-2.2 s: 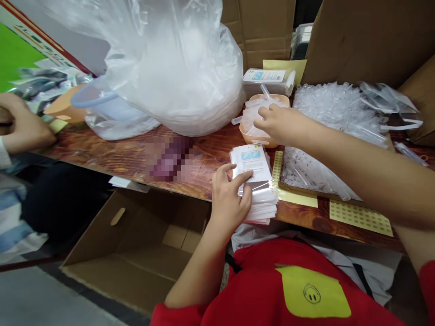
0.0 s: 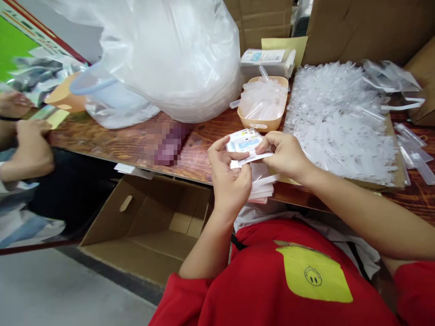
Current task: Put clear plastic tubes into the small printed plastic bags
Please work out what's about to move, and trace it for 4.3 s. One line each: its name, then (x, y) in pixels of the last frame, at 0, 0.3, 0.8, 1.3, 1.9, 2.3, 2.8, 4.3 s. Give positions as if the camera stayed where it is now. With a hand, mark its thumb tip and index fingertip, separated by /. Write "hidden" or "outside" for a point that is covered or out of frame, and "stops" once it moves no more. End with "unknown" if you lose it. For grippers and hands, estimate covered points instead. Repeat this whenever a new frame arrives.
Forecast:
small printed plastic bag: (250, 156) (250, 152) (263, 135) (402, 71) hidden hidden hidden hidden
bunch of clear plastic tubes: (256, 169) (253, 163) (265, 140) hidden hidden hidden hidden hidden
bunch of clear plastic tubes: hidden hidden hidden hidden hidden (250, 96) (242, 133) (252, 170)
left hand: (246, 166)/(229, 141) (240, 159)/(220, 136) (252, 140)/(227, 115) (252, 171)/(251, 159) (243, 176)/(249, 161) (241, 173)/(248, 161) (228, 163)/(237, 148) (255, 167)/(239, 141)
right hand: (258, 159)/(257, 155) (258, 154)/(257, 151) (271, 136)/(277, 132) (414, 55)/outside (321, 110)/(311, 106) (259, 95)/(257, 98) (264, 136)/(247, 134) (251, 160)/(252, 160)

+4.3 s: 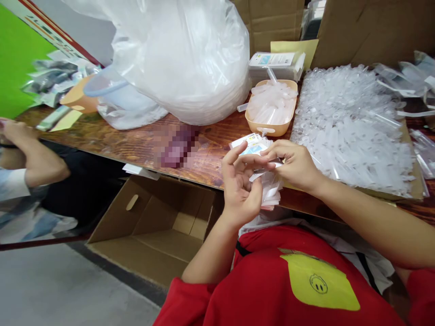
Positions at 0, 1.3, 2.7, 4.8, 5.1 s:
small printed plastic bag: (258, 160) (373, 69) (373, 69) hidden hidden
small printed plastic bag: hidden (254, 158) (258, 160) (361, 71) (361, 67)
bunch of clear plastic tubes: hidden (280, 85) (274, 187) (351, 87) hidden
left hand: (266, 175)/(251, 147) (247, 179)/(252, 171) (247, 171)/(242, 151) (258, 180)/(259, 170) (252, 180)/(258, 166)
right hand: (261, 166)/(261, 165) (286, 83)/(277, 84) (302, 220)/(283, 211) (346, 62)/(359, 70) (291, 97)/(298, 91)

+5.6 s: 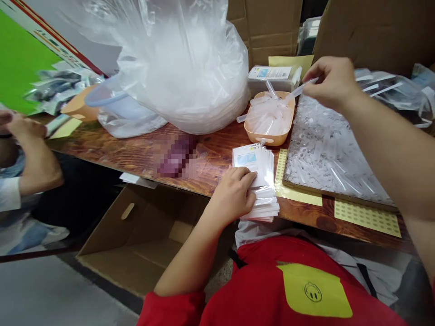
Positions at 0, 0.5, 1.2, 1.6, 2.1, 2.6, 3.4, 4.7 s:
small printed plastic bag: (249, 167) (249, 167) (251, 174) (262, 175) (260, 171) (258, 180) (258, 172) (261, 180)
bunch of clear plastic tubes: (298, 91) (307, 145) (288, 176) (279, 184) (269, 186) (258, 188) (255, 180) (267, 188)
left hand: (248, 189)/(257, 176) (242, 189)/(254, 174) (243, 179)/(251, 173) (254, 179)/(262, 172) (262, 182)/(257, 167) (251, 171)/(232, 158) (246, 171)/(230, 158) (256, 183)/(242, 166)
right hand: (304, 89)/(303, 84) (301, 130)/(306, 140) (265, 160)/(273, 156) (276, 184)/(278, 181) (266, 184)/(261, 172) (267, 205)/(267, 190) (296, 174)/(303, 163) (271, 203)/(257, 162)

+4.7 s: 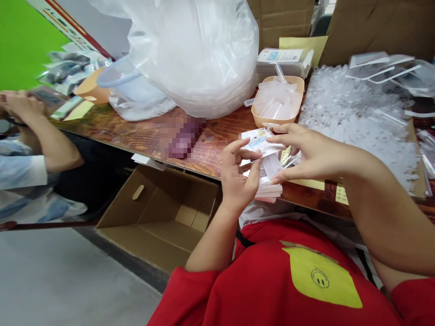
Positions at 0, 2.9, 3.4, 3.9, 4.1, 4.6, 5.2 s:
small printed plastic bag: (266, 156) (362, 54) hidden hidden hidden hidden hidden
small printed plastic bag: hidden (253, 148) (253, 148) (255, 150) (259, 151) (262, 151) (272, 157)
bunch of clear plastic tubes: hidden hidden (265, 93) (266, 117) (264, 170) (264, 169) (273, 173)
left hand: (260, 161)/(248, 142) (196, 144)/(177, 138) (259, 173)/(258, 153) (251, 171)/(257, 158) (253, 163)/(264, 154) (261, 162)/(257, 146) (266, 163)/(249, 142)
right hand: (274, 180)/(263, 143) (316, 123)/(312, 122) (273, 95)/(265, 91) (274, 124)/(265, 122) (283, 193)/(272, 189) (273, 177)/(264, 169) (278, 185)/(268, 149)

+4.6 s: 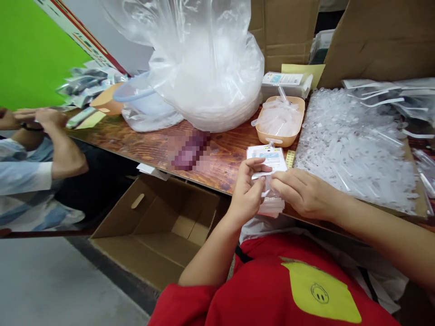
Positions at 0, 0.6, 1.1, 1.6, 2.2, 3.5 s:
small printed plastic bag: (269, 170) (278, 176) (276, 175) (413, 59) hidden hidden
bunch of clear plastic tubes: (269, 185) (277, 188) (274, 188) (412, 67) hidden hidden
left hand: (265, 177)/(262, 162) (271, 178)/(254, 158) (272, 185)/(252, 155) (203, 155)/(200, 154) (254, 185)/(259, 169) (247, 176)/(257, 166)
right hand: (278, 193)/(269, 185) (283, 201)/(272, 164) (267, 178)/(272, 174) (419, 40)/(428, 45) (315, 155)/(307, 149) (269, 116)/(267, 116)

